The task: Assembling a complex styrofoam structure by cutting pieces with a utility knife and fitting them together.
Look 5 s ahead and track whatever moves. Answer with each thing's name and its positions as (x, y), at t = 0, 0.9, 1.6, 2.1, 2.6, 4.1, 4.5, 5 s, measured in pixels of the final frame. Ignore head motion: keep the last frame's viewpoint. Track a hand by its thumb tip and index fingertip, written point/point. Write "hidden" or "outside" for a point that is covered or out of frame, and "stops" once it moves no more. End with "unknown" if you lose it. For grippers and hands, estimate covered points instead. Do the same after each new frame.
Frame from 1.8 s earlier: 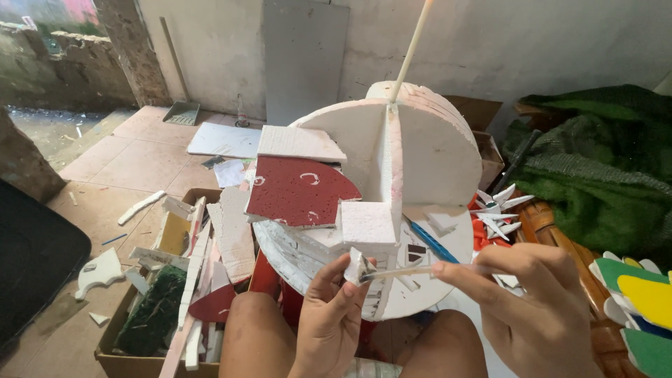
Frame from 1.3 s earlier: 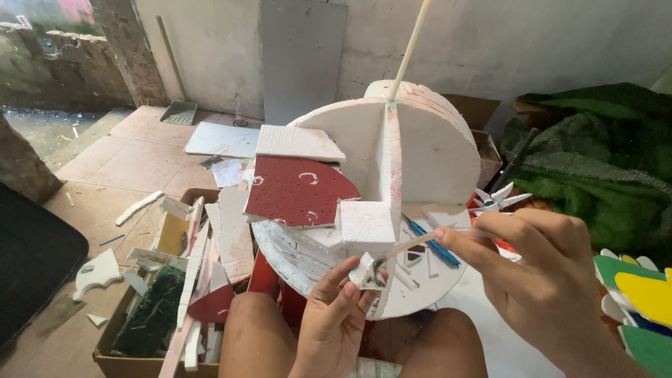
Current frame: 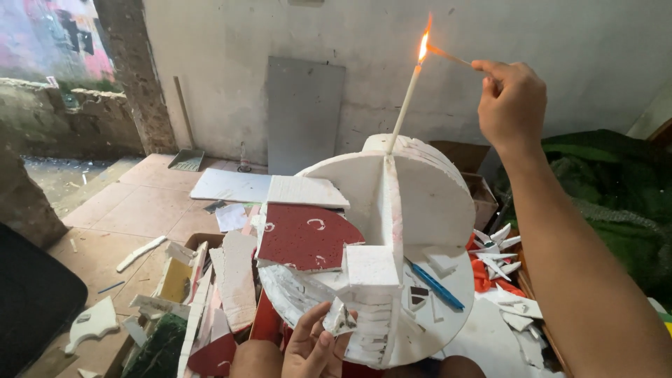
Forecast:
small triangular foam piece: (339, 318) (337, 322) (333, 318) (330, 306) (346, 313) (363, 338) (359, 333) (352, 324)
thin stick with blackened tip: (460, 60) (454, 55) (458, 56) (453, 194) (415, 317) (420, 310) (411, 336) (407, 352)
left hand: (327, 337)/(327, 307) (325, 340)/(326, 309) (320, 334)/(318, 301) (323, 326)/(320, 288) (347, 340)/(335, 289) (345, 341)/(369, 312) (340, 336)/(362, 308) (343, 338)/(348, 299)
right hand: (491, 83)/(477, 66) (490, 78)/(474, 62) (494, 82)/(481, 66) (477, 228)/(469, 204) (457, 337)/(443, 317) (460, 321)/(447, 307) (455, 358)/(437, 346) (451, 371)/(435, 367)

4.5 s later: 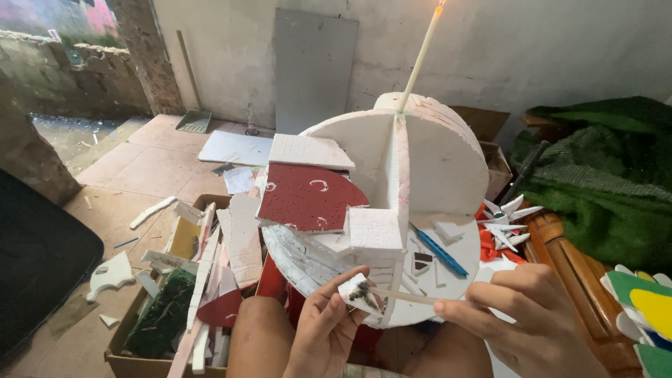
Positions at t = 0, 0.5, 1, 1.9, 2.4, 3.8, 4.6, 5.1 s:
small triangular foam piece: (359, 293) (353, 284) (329, 274) (343, 241) (345, 239) hidden hidden (343, 241)
thin stick with blackened tip: (413, 298) (407, 314) (428, 332) (488, 309) (494, 314) (491, 318) (484, 322) (511, 323)
left hand: (340, 295)/(364, 269) (343, 297)/(350, 260) (325, 294)/(324, 257) (345, 255)/(343, 227) (348, 268)/(345, 210) (363, 282)/(349, 235) (370, 279)/(355, 233) unknown
right hand: (457, 322)/(438, 309) (451, 334)/(435, 329) (473, 338)/(461, 333) (508, 341)/(507, 329) (510, 345)/(510, 333) (507, 352)/(505, 341) (496, 355)/(493, 343) (502, 355)/(507, 347)

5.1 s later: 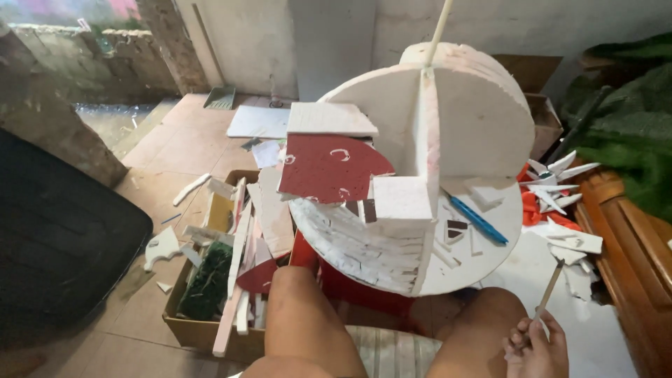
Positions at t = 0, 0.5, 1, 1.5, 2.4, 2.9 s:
thin stick with blackened tip: (549, 290) (467, 256) (436, 211) hidden hidden hidden
right hand: (538, 322)/(543, 314) (477, 277)/(473, 270) (442, 229)/(440, 226) (431, 221)/(438, 216) unknown

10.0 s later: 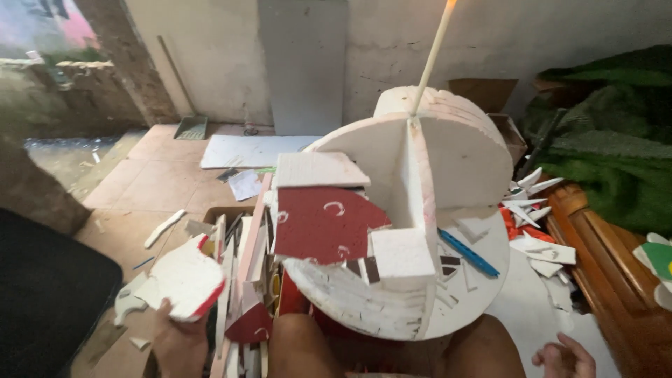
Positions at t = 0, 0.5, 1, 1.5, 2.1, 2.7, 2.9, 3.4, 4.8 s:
long red and white foam sheet: (186, 279) (200, 356) (160, 372) outside outside (246, 210) (246, 188) (256, 173) (254, 176)
left hand: (167, 305)/(176, 289) outside/(214, 369) outside outside outside/(281, 363) (292, 247)/(306, 168) (296, 223)/(309, 146) (283, 210)/(301, 140) (307, 188)/(311, 142)
right hand: (555, 351)/(560, 341) outside (309, 333)/(302, 322) (334, 355)/(317, 354) (372, 362)/(344, 352) (427, 342)/(403, 333) (423, 341)/(399, 333) (423, 334)/(399, 330) (422, 334)/(399, 332)

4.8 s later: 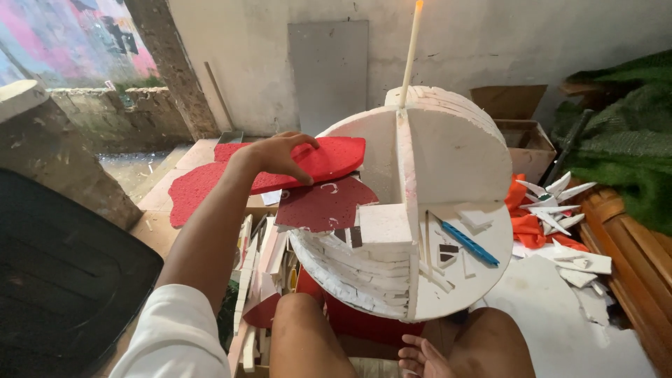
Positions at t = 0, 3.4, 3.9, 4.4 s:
long red and white foam sheet: (265, 173) outside outside outside
left hand: (308, 183)/(315, 147) (270, 346)/(233, 322) (267, 353)/(232, 324) (269, 368)/(226, 333)

